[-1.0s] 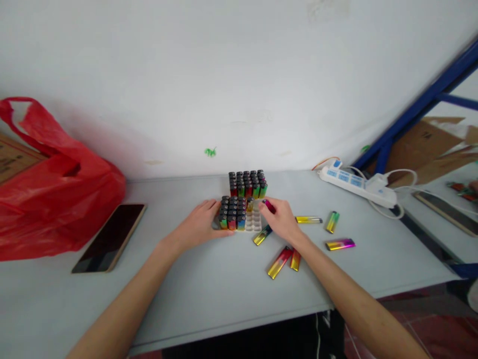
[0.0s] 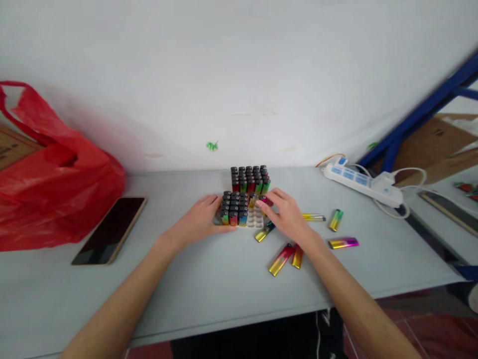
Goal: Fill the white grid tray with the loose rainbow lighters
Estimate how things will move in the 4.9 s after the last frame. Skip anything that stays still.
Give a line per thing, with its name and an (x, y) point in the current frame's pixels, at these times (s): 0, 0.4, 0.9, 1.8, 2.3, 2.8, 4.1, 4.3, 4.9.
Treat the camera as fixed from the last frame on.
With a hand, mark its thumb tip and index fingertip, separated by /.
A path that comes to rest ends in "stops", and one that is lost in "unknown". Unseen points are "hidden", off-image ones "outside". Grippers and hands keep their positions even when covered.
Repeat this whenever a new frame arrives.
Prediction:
magenta and gold lighter: (266, 202) (256, 204) (252, 204) stops
purple and gold lighter: (344, 243) (344, 243) (344, 243) (309, 247) (289, 249) hidden (321, 228) (326, 210) (275, 198)
green and gold lighter: (336, 219) (336, 219) (336, 219) (323, 221) (315, 222) (310, 202) (309, 206) stops
silver and gold lighter: (313, 217) (313, 217) (313, 217) (313, 217) (297, 210) (299, 195) (290, 195) stops
blue and gold lighter: (264, 232) (264, 232) (264, 232) (264, 232) (264, 232) (282, 209) (277, 212) stops
red and gold lighter: (282, 259) (282, 259) (282, 259) (282, 259) (271, 252) (282, 225) (278, 226) stops
magenta and gold lighter: (297, 257) (297, 257) (297, 257) (297, 257) (281, 244) hidden (290, 224) stops
right hand: (257, 201)/(262, 208) (254, 205)/(256, 209) (255, 207)/(258, 211) (315, 239)/(311, 217) (266, 254)/(275, 219) (277, 221)/(279, 201) (328, 229)/(330, 221) (332, 202)/(327, 194) (261, 193)/(271, 205)

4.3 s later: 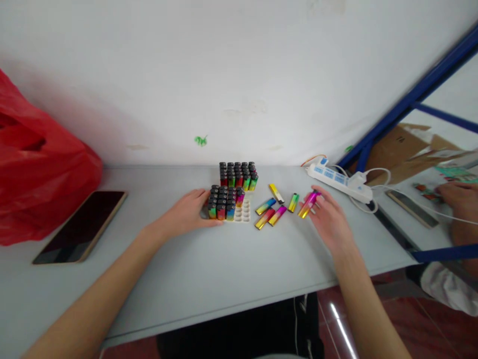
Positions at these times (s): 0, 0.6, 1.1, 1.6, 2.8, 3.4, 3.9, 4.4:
purple and gold lighter: (308, 204) (262, 193) (261, 199) (257, 201) (245, 203) (239, 203) stops
right hand: (313, 197)/(309, 190) (249, 188)/(258, 200) (249, 197)/(262, 209) (245, 199)/(253, 208) (240, 204)/(241, 204) (255, 190)/(261, 201) (290, 195)/(290, 190) unknown

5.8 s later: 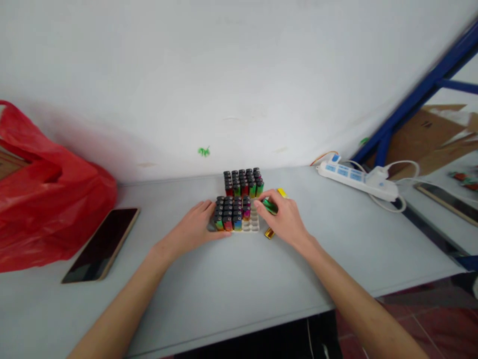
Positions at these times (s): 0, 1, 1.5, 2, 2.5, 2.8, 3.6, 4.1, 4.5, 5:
green and gold lighter: (270, 205) (251, 219) (247, 218) (247, 218) (247, 218) (247, 218) (247, 218) (247, 218) (247, 218) hidden
silver and gold lighter: (282, 193) (282, 193) (282, 193) (281, 197) (276, 193) (274, 200) (273, 204) (267, 201) (265, 218) (254, 221)
right hand: (257, 203)/(259, 205) (242, 223)/(251, 223) (281, 192)/(285, 193) (284, 196)/(286, 197) (275, 188)/(276, 188) (270, 189)/(269, 198) (269, 189)/(278, 216) (267, 193)/(262, 208) (255, 209)/(262, 214) (240, 225)/(255, 229)

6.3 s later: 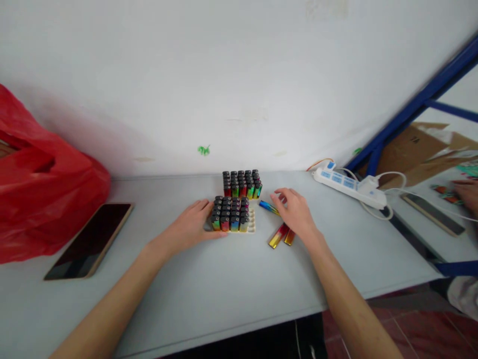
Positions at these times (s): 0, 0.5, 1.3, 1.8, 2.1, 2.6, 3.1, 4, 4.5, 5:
blue and gold lighter: (269, 207) (287, 198) (272, 209) (271, 209) (270, 209) (260, 209) (255, 206) stops
red and gold lighter: (279, 236) (279, 236) (279, 236) (279, 236) (279, 236) (279, 236) (279, 236) (275, 224) (277, 202) (272, 205)
right hand: (271, 198)/(272, 196) (280, 191)/(284, 186) (266, 193)/(274, 215) (265, 193)/(270, 218) (267, 194)/(268, 216) (257, 202)/(257, 203) (253, 202)/(253, 200) (269, 228)/(271, 226) (267, 203)/(273, 205) (263, 197)/(269, 214)

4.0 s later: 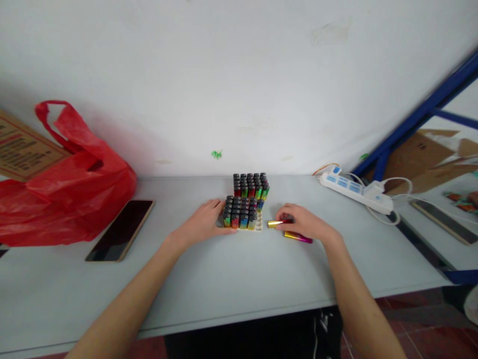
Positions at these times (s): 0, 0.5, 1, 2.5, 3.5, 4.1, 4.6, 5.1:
red and gold lighter: (281, 221) (283, 201) (278, 204) (273, 208) (262, 208) stops
magenta and gold lighter: (298, 237) (298, 237) hidden hidden hidden (297, 238) (280, 211) (277, 206)
right hand: (275, 226)/(277, 225) (274, 203)/(279, 205) (270, 197)/(275, 213) (263, 208)/(264, 214) (262, 213)/(266, 220) (288, 234)/(293, 227) (272, 212)/(270, 207) (268, 204)/(273, 206)

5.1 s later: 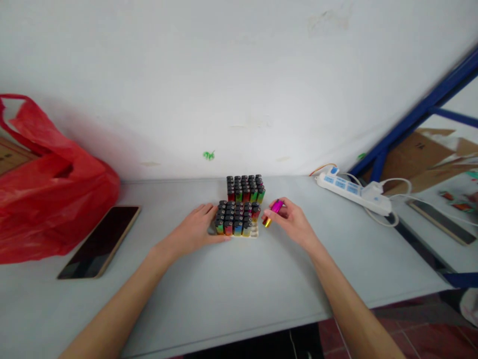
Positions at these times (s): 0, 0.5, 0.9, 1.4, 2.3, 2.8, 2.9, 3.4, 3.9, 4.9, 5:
white grid tray with lighters: (235, 225) (235, 225) (235, 225) (235, 225) (235, 225) (235, 225) (235, 225) (236, 223) (245, 215) stops
silver and gold lighter: (246, 227) (246, 227) (246, 227) (246, 227) (246, 227) (246, 227) (246, 227) (247, 225) (255, 218) stops
magenta and gold lighter: (273, 211) (274, 213) (275, 214) (277, 214) (266, 216) (263, 217) (263, 219) (255, 217) (262, 210) stops
left hand: (230, 236)/(223, 218) (230, 237)/(223, 218) (230, 236)/(223, 218) (230, 235)/(223, 218) (230, 237)/(223, 218) (229, 237)/(223, 217) (229, 237)/(223, 217) (232, 235)/(226, 212) (237, 229)/(232, 202) (242, 227)/(236, 201) (242, 228)/(237, 202)

